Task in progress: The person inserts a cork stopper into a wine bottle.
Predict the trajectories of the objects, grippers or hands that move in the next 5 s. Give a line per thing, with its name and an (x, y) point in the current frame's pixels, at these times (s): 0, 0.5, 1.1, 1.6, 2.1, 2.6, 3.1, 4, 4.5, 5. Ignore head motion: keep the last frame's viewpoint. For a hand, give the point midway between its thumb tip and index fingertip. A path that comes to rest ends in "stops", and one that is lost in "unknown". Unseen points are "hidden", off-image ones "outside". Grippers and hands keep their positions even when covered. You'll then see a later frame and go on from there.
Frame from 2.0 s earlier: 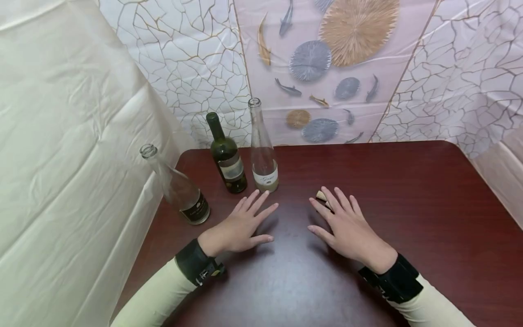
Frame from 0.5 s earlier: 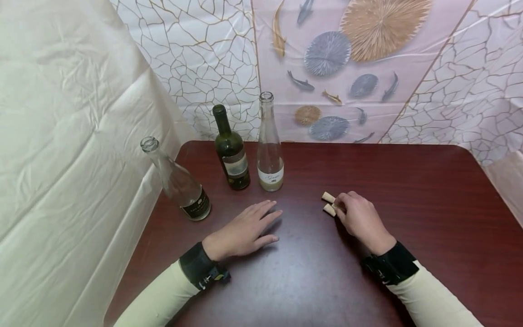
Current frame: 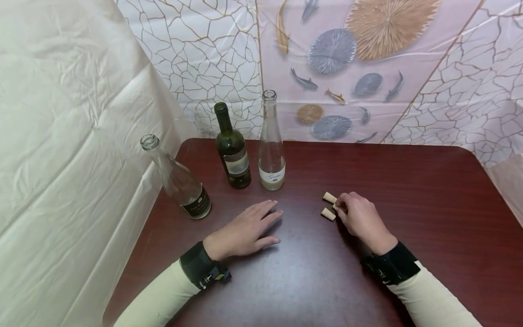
tan cork stopper: (337, 207) (330, 206) (314, 212) (302, 216) (298, 220) (296, 214) (293, 206) (296, 211) (297, 211) (300, 204)
right hand: (341, 207) (336, 207) (319, 216) (309, 220) (304, 223) (303, 211) (309, 195) (304, 205) (304, 206) (309, 200)

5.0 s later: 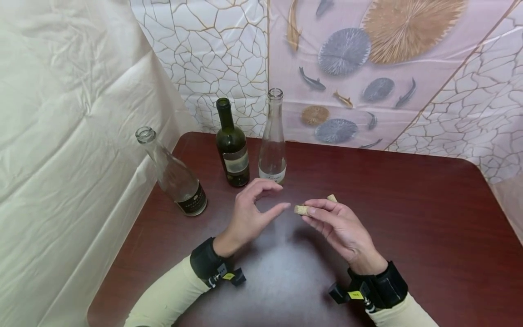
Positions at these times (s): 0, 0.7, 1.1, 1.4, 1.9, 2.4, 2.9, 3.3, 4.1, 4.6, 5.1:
clear glass bottle with white label: (273, 149) (273, 149) (274, 150) (274, 150) (277, 157) (281, 166) (285, 175) (286, 178) stops
tan cork stopper: (302, 210) (304, 209) (305, 209) (306, 208) (307, 208) (305, 209) (307, 207) (307, 208) (307, 186) (309, 175) (309, 164)
left hand: (289, 196) (274, 126) (280, 116) (281, 117) (285, 126) (289, 135) (294, 145) (295, 149) (298, 152) stops
right hand: (312, 206) (316, 205) (317, 205) (317, 204) (318, 204) (316, 204) (317, 202) (317, 202) (315, 183) (314, 172) (311, 161)

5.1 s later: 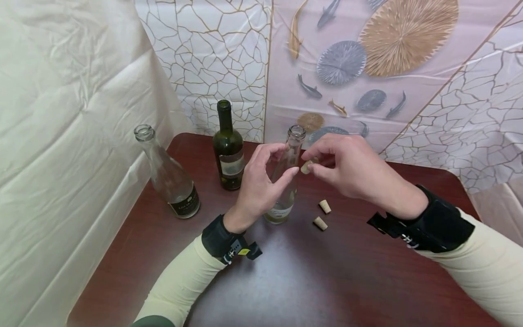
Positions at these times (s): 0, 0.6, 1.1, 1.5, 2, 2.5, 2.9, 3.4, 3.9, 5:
tan cork stopper: (308, 167) (313, 155) (310, 136) (301, 125) (298, 126) (302, 128) (298, 128) stops
right hand: (311, 164) (315, 151) (310, 134) (305, 120) (299, 123) (302, 129) (293, 131) (293, 130) (293, 130) (304, 124)

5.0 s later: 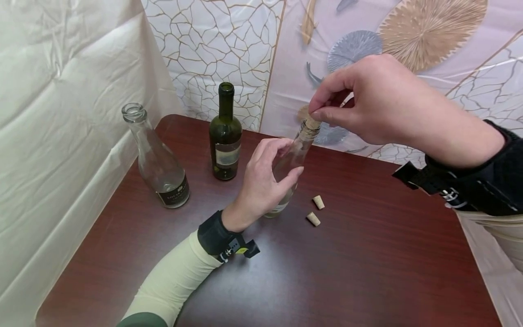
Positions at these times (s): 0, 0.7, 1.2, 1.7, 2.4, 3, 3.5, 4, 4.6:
clear glass bottle with white label: (287, 175) (286, 176) (287, 176) (287, 176) (292, 171) (303, 161) (313, 156) (320, 151) (321, 148)
tan cork stopper: (312, 121) (311, 122) (311, 122) (314, 119) (319, 115) (335, 105) (346, 99) (355, 94) (358, 91)
left hand: (301, 156) (301, 156) (301, 156) (301, 156) (307, 152) (321, 142) (331, 136) (339, 131) (342, 129)

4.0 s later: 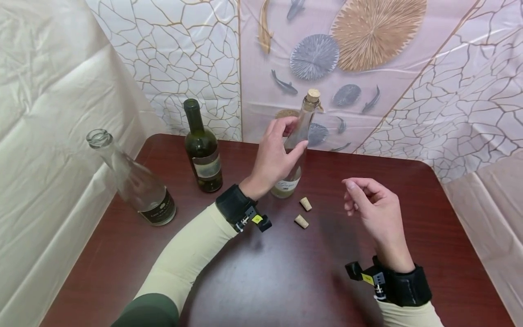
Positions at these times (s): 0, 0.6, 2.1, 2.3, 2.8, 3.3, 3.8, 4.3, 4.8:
tan cork stopper: (306, 204) (306, 204) (306, 204) (306, 204) (306, 204) (306, 204) (304, 205) (304, 203) (295, 196)
left hand: (307, 132) (309, 130) (253, 184) (253, 185) (253, 187) (255, 191) (256, 193) (257, 195) (260, 198)
right hand: (349, 183) (347, 186) (328, 187) (326, 187) (320, 189) (308, 197) (305, 198) (305, 198) (296, 193)

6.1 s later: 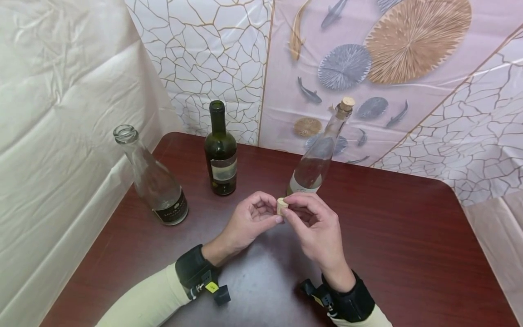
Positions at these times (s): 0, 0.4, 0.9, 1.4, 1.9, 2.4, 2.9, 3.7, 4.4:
left hand: (284, 213) (282, 210) (274, 203) (277, 207) (277, 208) (278, 210) (271, 198) (215, 122) (226, 126)

